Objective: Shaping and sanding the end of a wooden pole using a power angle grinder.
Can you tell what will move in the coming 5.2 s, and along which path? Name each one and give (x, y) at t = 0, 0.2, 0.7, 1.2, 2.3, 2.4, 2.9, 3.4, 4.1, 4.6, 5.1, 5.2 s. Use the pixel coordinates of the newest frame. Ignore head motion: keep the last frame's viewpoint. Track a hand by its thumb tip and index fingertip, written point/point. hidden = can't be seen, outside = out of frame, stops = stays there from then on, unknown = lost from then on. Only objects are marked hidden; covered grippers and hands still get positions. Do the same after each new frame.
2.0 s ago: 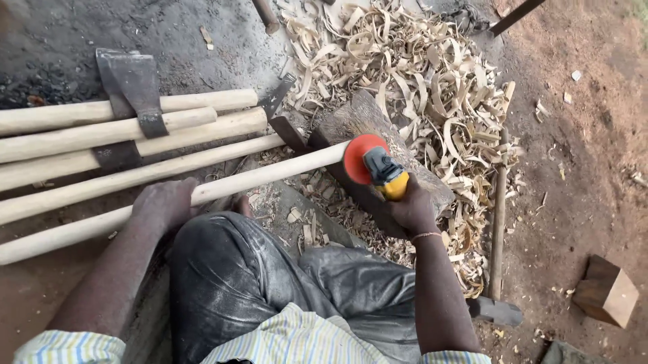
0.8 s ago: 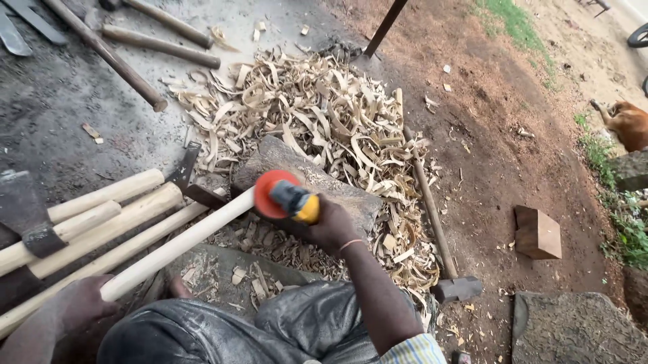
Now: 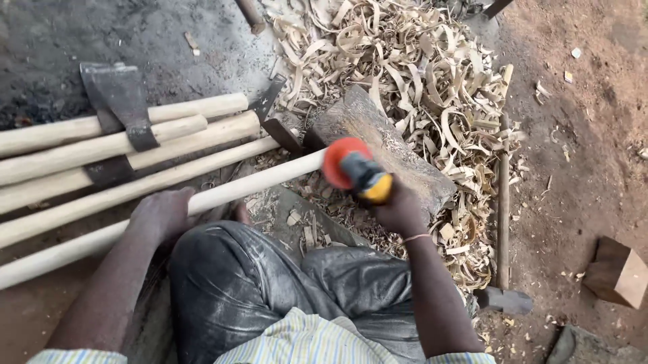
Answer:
yellow angle grinder with orange disc: (375, 186) (372, 184) (373, 177) (379, 169) (372, 173) (398, 167) (326, 196) (337, 189) (321, 184) (329, 178) (416, 165) (394, 173)
long pale wooden pole: (177, 210) (177, 208) (181, 200) (179, 197) (172, 209) (182, 203) (189, 208) (187, 204) (182, 198) (181, 192) (202, 198) (197, 199)
left hand: (195, 217)/(191, 195) (196, 222)/(192, 199) (195, 213)/(195, 198) (197, 207)/(196, 182) (187, 194)/(185, 192) (191, 194)/(190, 184) (212, 212)/(205, 198) (209, 214)/(206, 193) (202, 204)/(205, 189) (213, 203)/(207, 181) (225, 209)/(220, 188) (230, 204)/(216, 188)
right hand: (361, 200)/(381, 181) (364, 200)/(380, 174) (359, 196)/(379, 175) (373, 189)/(385, 166) (364, 193)/(378, 174) (389, 193)/(400, 169) (328, 218)/(337, 187) (339, 209)/(346, 183) (329, 203)/(333, 173) (333, 195)/(339, 170) (403, 190)/(423, 157) (390, 197)/(403, 171)

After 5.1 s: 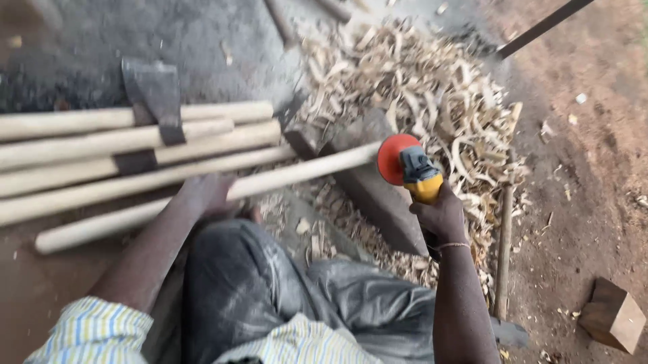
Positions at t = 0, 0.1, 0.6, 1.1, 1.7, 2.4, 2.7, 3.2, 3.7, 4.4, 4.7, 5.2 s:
yellow angle grinder with orange disc: (425, 184) (404, 190) (397, 184) (369, 180) (364, 191) (489, 261) (476, 265) (476, 268) (486, 289) (476, 240) (440, 213) (437, 209)
long pale wooden pole: (218, 194) (213, 195) (210, 191) (207, 184) (212, 199) (227, 205) stops
left hand: (237, 207)/(234, 187) (243, 203)/(231, 187) (229, 202)/(228, 182) (225, 195)/(222, 186) (231, 210)/(226, 185) (372, 281)/(378, 259) (441, 341)/(456, 331) (431, 337)/(440, 329) (463, 342)/(456, 328) (418, 343)/(423, 298) (339, 256)/(330, 228) (332, 258)/(326, 226)
right hand: (411, 207)/(432, 178) (398, 212)/(413, 189) (389, 203)/(399, 183) (353, 193)/(377, 178) (363, 212)/(375, 188) (486, 262)/(485, 250) (461, 262)/(455, 250) (467, 268)/(452, 250) (508, 303)/(481, 267) (458, 259)/(484, 233) (434, 239)/(456, 210) (427, 229)/(450, 207)

